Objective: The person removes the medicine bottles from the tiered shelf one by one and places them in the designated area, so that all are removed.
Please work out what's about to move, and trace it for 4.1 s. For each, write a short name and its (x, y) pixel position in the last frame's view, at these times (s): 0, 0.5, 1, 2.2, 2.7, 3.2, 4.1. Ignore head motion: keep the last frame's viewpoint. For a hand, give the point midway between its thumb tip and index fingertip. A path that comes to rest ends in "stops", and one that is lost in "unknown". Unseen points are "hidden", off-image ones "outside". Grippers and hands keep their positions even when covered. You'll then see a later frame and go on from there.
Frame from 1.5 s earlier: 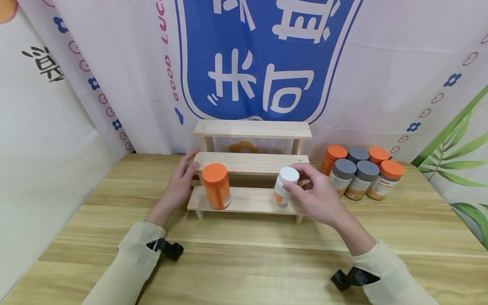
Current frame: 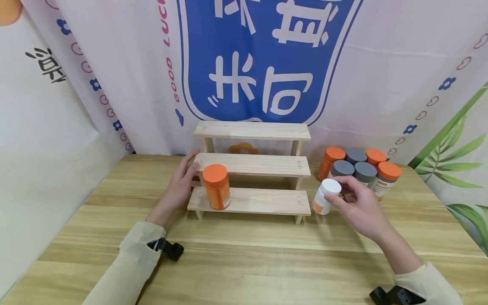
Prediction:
small white medicine bottle: (326, 197) (332, 198) (335, 199) (343, 199) stops
right hand: (320, 188) (326, 189) (330, 190) (337, 191) (343, 185) (323, 182) (287, 178)

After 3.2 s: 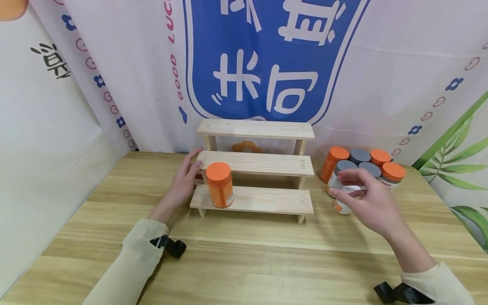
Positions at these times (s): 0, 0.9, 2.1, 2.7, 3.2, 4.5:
large orange medicine bottle: (220, 185) (220, 185) (220, 185) (219, 185) (221, 185) (275, 180)
right hand: (327, 182) (291, 177) (231, 181) (210, 186) (210, 185) (265, 176)

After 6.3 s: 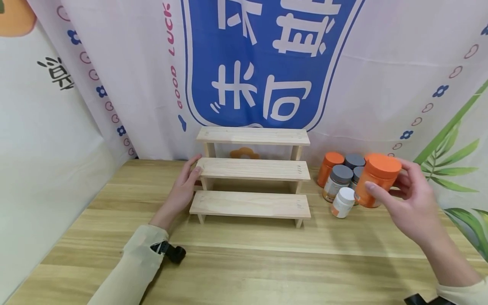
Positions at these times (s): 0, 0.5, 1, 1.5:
large orange medicine bottle: (377, 180) (384, 193) (370, 203) (370, 202)
right hand: (368, 173) (376, 186) (366, 194) (364, 195)

